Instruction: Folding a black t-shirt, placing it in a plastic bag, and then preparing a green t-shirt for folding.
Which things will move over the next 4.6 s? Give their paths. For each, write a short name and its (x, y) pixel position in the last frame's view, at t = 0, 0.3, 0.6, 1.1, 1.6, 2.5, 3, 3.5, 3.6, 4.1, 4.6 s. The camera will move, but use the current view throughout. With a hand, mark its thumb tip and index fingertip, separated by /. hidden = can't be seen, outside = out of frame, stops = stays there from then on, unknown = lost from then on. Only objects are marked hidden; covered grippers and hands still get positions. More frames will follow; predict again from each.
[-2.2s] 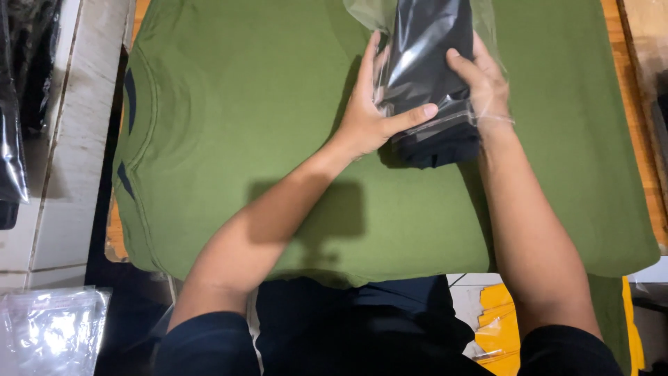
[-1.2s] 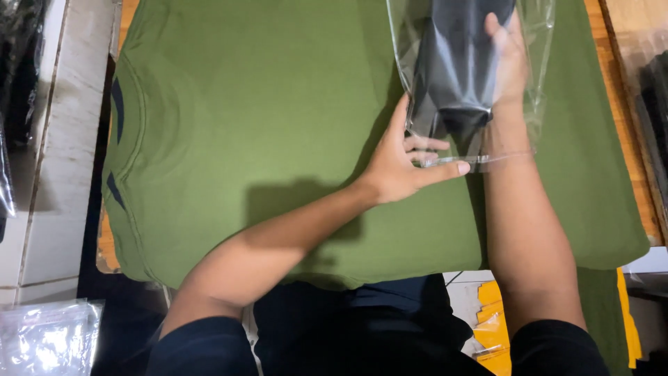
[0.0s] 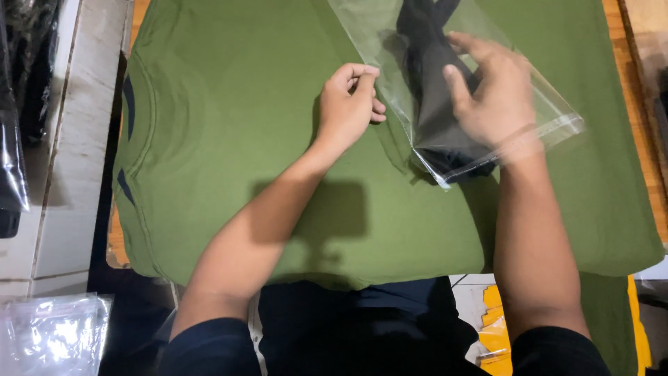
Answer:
folded black t-shirt: (438, 89) (437, 87) (421, 94) (427, 96) (421, 100) (415, 61) (403, 40) (398, 26) (396, 30) (405, 55) (395, 47)
clear plastic bag: (449, 73) (442, 68) (428, 82) (417, 86) (412, 89) (411, 49) (404, 47) (401, 42) (401, 44) (410, 67) (401, 64)
left hand: (368, 76)/(379, 76) (368, 68)/(371, 84) (354, 66)/(363, 84) (335, 82)/(334, 96) (335, 87)/(338, 105) (362, 119)/(355, 137) (360, 138)/(347, 141) (364, 130)/(350, 138) (367, 130)/(353, 139) (374, 159)/(365, 161) (372, 162)/(363, 164)
right hand: (448, 71)/(451, 37) (453, 78)/(469, 38) (455, 100)/(449, 72) (391, 100)/(393, 70) (363, 131)/(370, 67) (361, 65)/(399, 25) (347, 72)/(373, 18) (352, 56)/(380, 3) (355, 86)/(385, 26) (368, 129)/(396, 65) (359, 108)/(388, 46)

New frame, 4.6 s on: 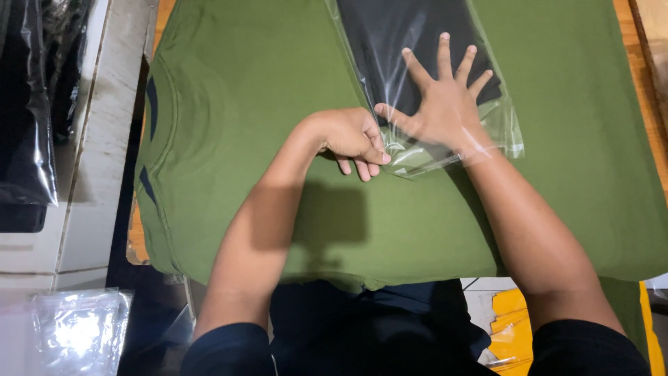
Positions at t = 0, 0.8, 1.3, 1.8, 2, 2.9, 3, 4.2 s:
folded black t-shirt: (415, 50) (418, 52) (417, 50) (420, 48) (424, 54) (406, 95) (403, 95) (430, 126)
clear plastic bag: (421, 67) (426, 69) (425, 70) (427, 71) (431, 77) (420, 106) (417, 106) (443, 113)
left hand: (390, 162)/(381, 165) (391, 161)/(381, 164) (391, 162)/(380, 165) (382, 110)/(361, 128) (382, 71)/(373, 38) (377, 72)/(376, 36) (378, 78)/(370, 27) (378, 108)/(381, 100)
right hand: (379, 109)/(407, 49) (417, 150)/(474, 84) (404, 140)/(417, 87) (411, 187)/(421, 134) (415, 194)/(425, 151) (436, 123)/(487, 72) (403, 129)/(454, 63) (403, 136)/(428, 96)

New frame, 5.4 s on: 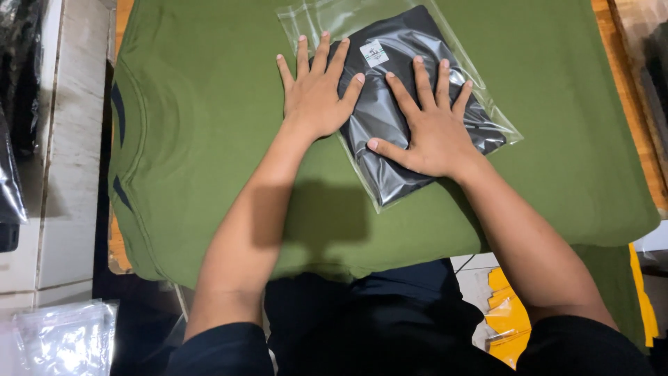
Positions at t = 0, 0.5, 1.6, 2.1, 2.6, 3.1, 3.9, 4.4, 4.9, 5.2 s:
folded black t-shirt: (412, 104) (398, 106) (514, 154) outside outside outside outside outside hidden hidden
clear plastic bag: (402, 90) (388, 90) (505, 130) outside outside outside outside outside hidden hidden
left hand: (360, 74)/(345, 39) (309, 45)/(288, 25) (408, 64)/(407, 59) outside outside outside (640, 48)/outside (294, 102)/(274, 64) (202, 207)/(166, 183) (170, 245)/(146, 237)
right hand: (371, 144)/(388, 73) (462, 105)/(478, 80) (657, 187)/(653, 190) outside unknown

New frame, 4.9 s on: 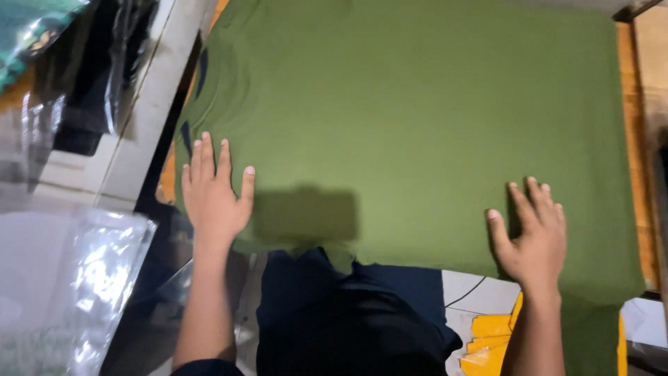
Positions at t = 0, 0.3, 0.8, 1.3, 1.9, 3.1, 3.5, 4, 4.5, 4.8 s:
green t-shirt: (417, 120) (417, 120) (416, 123) (416, 121) (413, 126) (414, 115) (413, 82) (408, 78) (405, 82) (412, 87)
left hand: (247, 168)/(222, 141) (212, 192)/(194, 181) (206, 210)/(196, 215) (213, 229)/(201, 256) (202, 233)/(195, 227) (154, 151)/(156, 179) (207, 58)/(206, 70) (241, 54)/(216, 58) (193, 61)/(193, 41) (190, 47)/(201, 21)
right hand: (492, 214)/(512, 184) (538, 231)/(542, 225) (620, 284)/(639, 279) (624, 298)/(632, 314) (628, 315)/(649, 319) outside outside (642, 113)/(649, 112) (623, 115)/(627, 104) (620, 115)/(619, 105)

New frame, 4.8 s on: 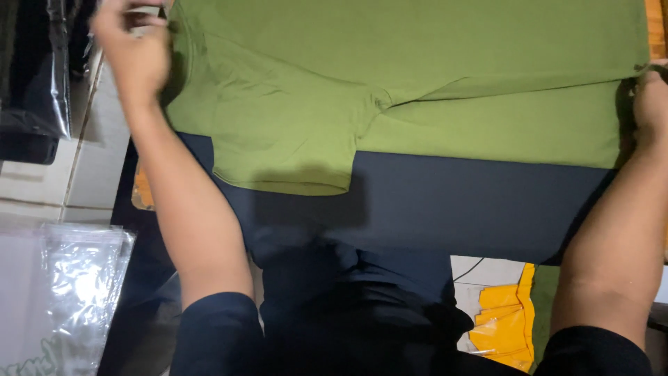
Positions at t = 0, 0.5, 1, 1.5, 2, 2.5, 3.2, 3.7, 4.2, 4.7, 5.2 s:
green t-shirt: (407, 57) (403, 60) (410, 59) (412, 54) (421, 51) (414, 57) (403, 56) (410, 54) (409, 50) (414, 49) (403, 45)
left hand: (147, 33)/outside (222, 67)/(247, 43) (282, 37)/(271, 14) (394, 102)/(395, 92) (400, 76)/(391, 69) (416, 71)/(396, 77) (188, 111)/(179, 97) (175, 140)/(169, 115) (246, 106)/(221, 91) (257, 116)/(264, 86) (253, 116)/(270, 90)
right hand: (643, 73)/(642, 61) (647, 70)/(660, 63) (495, 90)/(498, 75) (471, 96)/(475, 76) (507, 82)/(504, 67) (550, 60)/(573, 47) (520, 76)/(537, 75) (506, 76)/(524, 69) (418, 109)/(423, 91) (362, 133)/(352, 108) (360, 131)/(349, 114)

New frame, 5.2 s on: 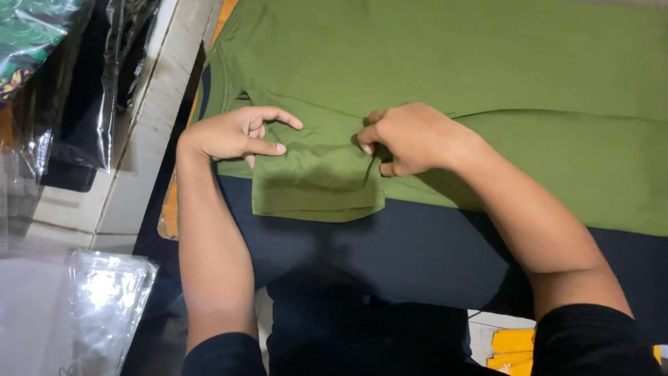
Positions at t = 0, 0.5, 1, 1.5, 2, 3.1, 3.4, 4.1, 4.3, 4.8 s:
green t-shirt: (433, 94) (424, 85) (422, 88) (431, 86) (438, 95) (437, 93) (433, 93) (424, 90) (421, 93) (405, 97)
left hand: (282, 152)/(300, 126) (267, 57)/(238, 15) (262, 74)/(252, 68) (252, 71)/(244, 76) (330, 90)/(332, 80) (307, 165)/(296, 129) (318, 168)/(291, 123) (320, 169)/(273, 117) stops
right hand: (385, 171)/(374, 154) (403, 49)/(413, 55) (390, 76)/(401, 48) (420, 67)/(417, 66) (561, 108)/(573, 114) (635, 83)/(641, 95) (413, 108)/(435, 82) (428, 41)/(445, 49) (427, 45)/(442, 43) (340, 12)/outside

